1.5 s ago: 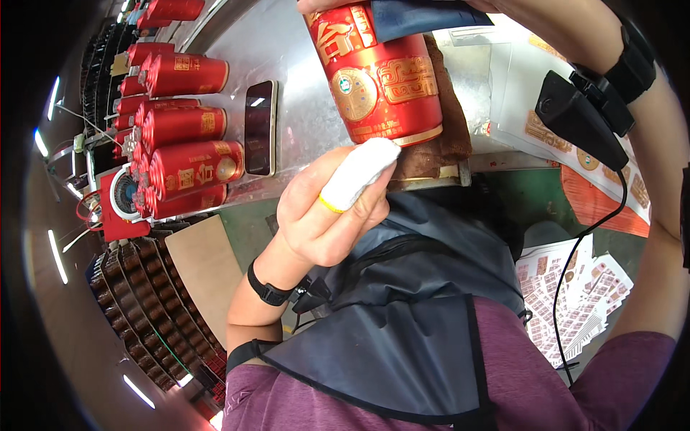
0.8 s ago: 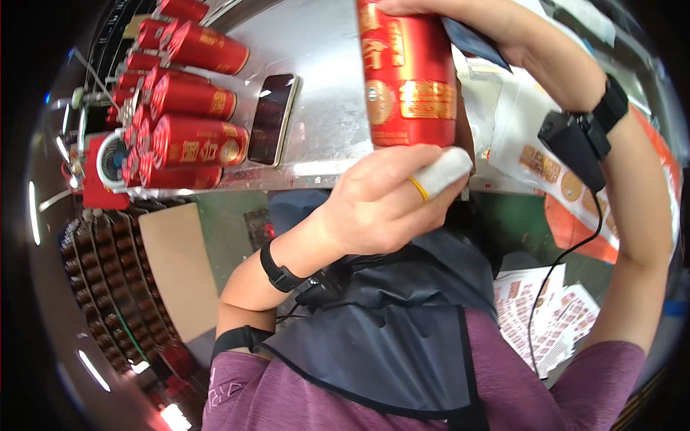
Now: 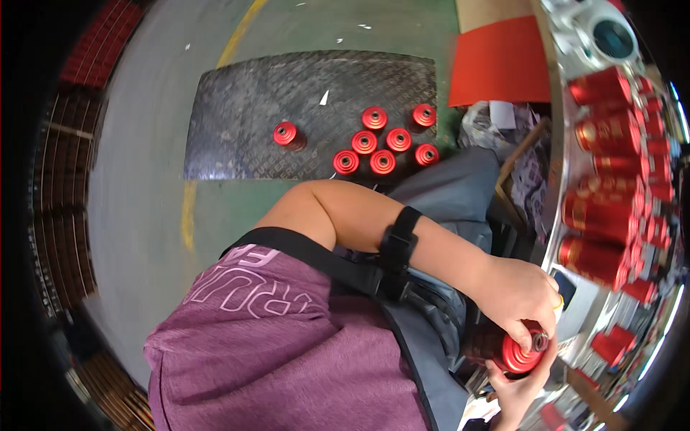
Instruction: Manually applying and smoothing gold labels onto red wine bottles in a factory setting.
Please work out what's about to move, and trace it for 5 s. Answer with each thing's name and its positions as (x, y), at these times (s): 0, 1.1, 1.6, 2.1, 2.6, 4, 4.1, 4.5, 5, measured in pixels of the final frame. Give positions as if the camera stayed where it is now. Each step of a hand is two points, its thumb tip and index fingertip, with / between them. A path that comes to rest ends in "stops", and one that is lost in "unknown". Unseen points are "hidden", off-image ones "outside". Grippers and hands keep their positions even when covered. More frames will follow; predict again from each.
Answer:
red bottle with gold labels: (511, 347) (249, 118) (240, 119) (240, 119) (240, 119) hidden hidden hidden hidden
red bottle with gold labels: (288, 136) (288, 136) (288, 136) (270, 141) (246, 141) hidden hidden hidden hidden
red bottle with gold labels: (595, 262) (595, 262) (595, 262) (595, 262) (595, 262) (522, 357) (520, 360) (512, 363) (509, 367)
dark blue scraper card: hidden hidden hidden hidden (583, 356) (510, 412) (506, 412) stops
left hand: (516, 353)/(540, 336) (243, 113)/(238, 113) (273, 116)/(265, 115) (254, 138)/(255, 131) (237, 136)/(234, 129) (519, 398)/(554, 368) (521, 392)/(552, 364) (513, 390)/(551, 360) (500, 397)/(549, 363)
right hand: (488, 365)/(550, 330) (495, 259)/(510, 238) (501, 279)/(512, 261) (491, 283)/(502, 263) (610, 321)/(613, 314) (548, 400)/(535, 383) (542, 398)/(534, 379) (537, 396)/(529, 377) (534, 394)/(528, 378)

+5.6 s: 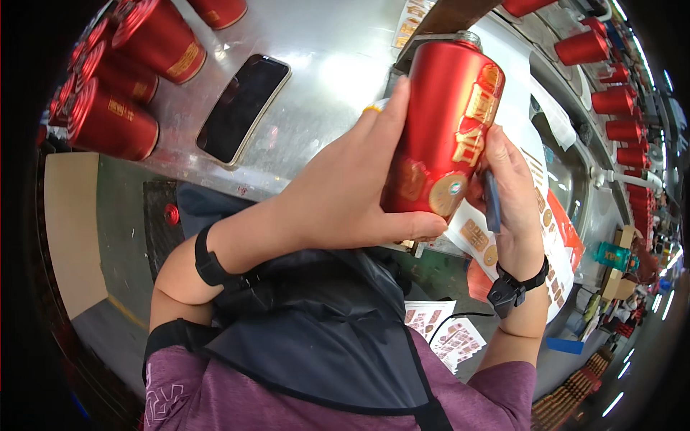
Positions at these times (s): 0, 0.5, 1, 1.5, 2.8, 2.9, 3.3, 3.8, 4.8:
red bottle with gold labels: (444, 131) (458, 142) (459, 143) (449, 147) (434, 130) (431, 130) (426, 132) (430, 131) (437, 132)
dark blue scraper card: (492, 200) (493, 209) (489, 214) (481, 230) (473, 219) (476, 223) (480, 216) (486, 210) (453, 206)
left hand: (429, 228)/(401, 83) (418, 242)/(409, 104) (408, 233)/(411, 102) (399, 228)/(401, 113) (422, 224)/(440, 118) (420, 226)/(434, 114) (401, 222)/(397, 102) (387, 207)/(394, 107) (399, 215)/(423, 119)
right hand: (491, 119)/(455, 124) (498, 125)/(457, 146) (499, 129)/(457, 143) (477, 157)/(464, 137) (488, 147)/(474, 123) (489, 152)/(471, 127) (499, 186)/(485, 162) (483, 214)/(497, 185) (459, 228)/(456, 202)

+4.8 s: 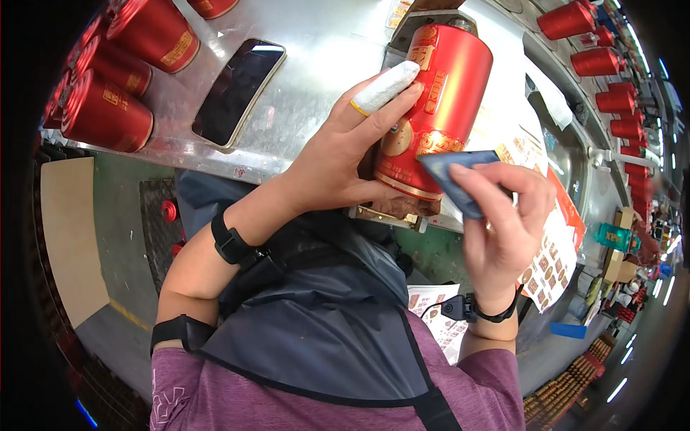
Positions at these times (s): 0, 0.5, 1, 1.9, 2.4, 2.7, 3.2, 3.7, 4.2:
dark blue scraper card: (457, 176) (456, 196) (484, 164) (471, 172) (477, 167) (472, 167) (475, 162) (480, 156) (508, 145)
left hand: (401, 191)/(422, 90) (405, 185)/(424, 97) (405, 189)/(426, 97) (410, 182)/(429, 88) (414, 186)/(433, 93) stops
right hand: (463, 199)/(460, 169) (468, 212)/(459, 177) (474, 167)/(489, 147) (458, 175)/(467, 155) (463, 170)/(472, 151) (459, 170)/(467, 151) (459, 166)/(473, 147) (464, 157)/(479, 140) (496, 142)/(510, 130)

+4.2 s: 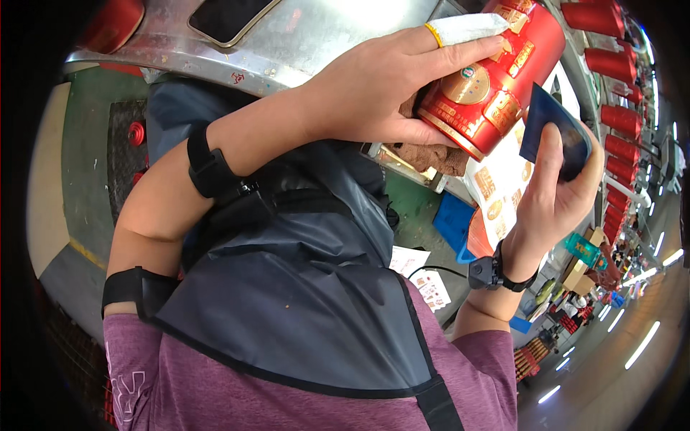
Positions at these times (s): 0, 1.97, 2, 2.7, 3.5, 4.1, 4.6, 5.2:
red bottle with gold labels: (493, 73) (492, 79) (491, 79) (495, 76) (494, 73) (492, 79) (494, 80) (489, 87)
dark blue scraper card: (553, 133) (536, 166) (538, 165) (553, 144) (526, 188) (470, 171) (556, 107) (538, 106)
left hand: (451, 138)/(513, 51) (417, 122)/(471, 31) (417, 121)/(471, 30) (417, 123)/(488, 51) (437, 128)/(469, 39) (433, 123)/(476, 44) (388, 150)/(429, 149) (390, 147)/(428, 141)
right hand: (543, 125)/(559, 120) (510, 169)/(536, 154) (513, 167)/(540, 153) (536, 141)/(554, 133) (503, 186)/(539, 174) (467, 185)/(480, 160) (573, 60)/(544, 52) (563, 51)/(525, 23)

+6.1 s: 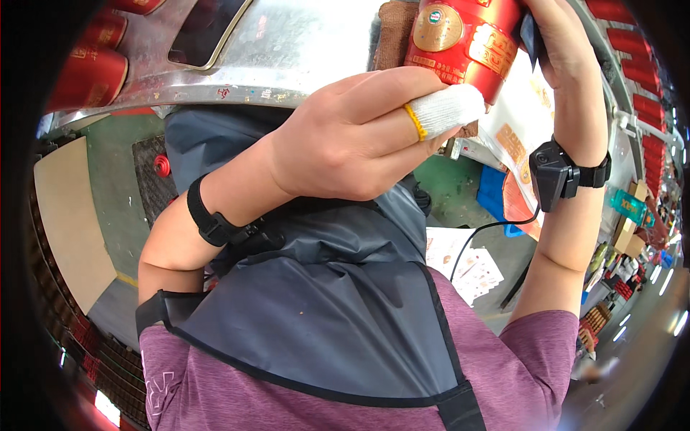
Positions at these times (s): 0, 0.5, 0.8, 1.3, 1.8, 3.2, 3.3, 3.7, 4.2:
dark blue scraper card: (529, 38) (530, 38) (530, 38) (528, 38) (526, 45) (527, 47) (532, 52) (522, 40) (525, 40)
left hand: (419, 121)/(452, 118) (409, 126)/(456, 119) (390, 121)/(430, 111) (399, 128)/(450, 112) (400, 117)/(444, 107) (383, 127)/(441, 106) (389, 127)/(447, 106) (402, 146)/(445, 123) (372, 118)/(414, 101)

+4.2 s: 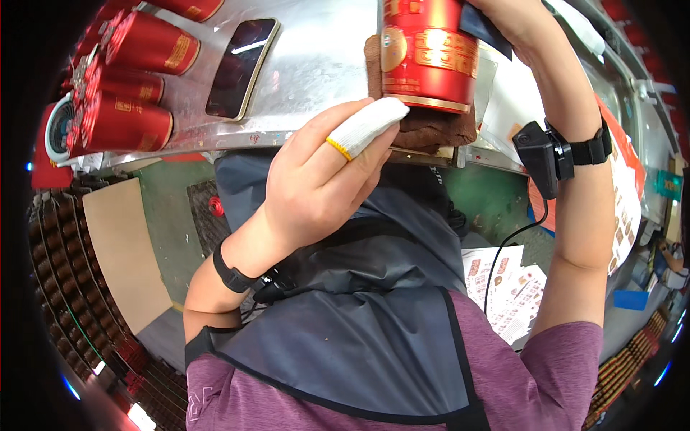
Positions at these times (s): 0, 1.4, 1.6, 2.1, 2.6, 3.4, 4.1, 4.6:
red bottle with gold labels: (430, 45) (465, 23) (463, 23) (465, 26) (436, 37) (427, 51) (435, 55) (417, 56)
dark blue scraper card: (485, 30) (517, 29) (518, 30) (525, 23) (505, 16) (521, 32) (514, 32) (493, 34)
left hand: (370, 145)/(396, 122) (412, 158)/(426, 135) (425, 170)/(444, 138) (416, 160)/(433, 142) (403, 150)/(429, 128) (383, 136)/(419, 115) (376, 129)/(403, 111) (379, 135)/(417, 116)

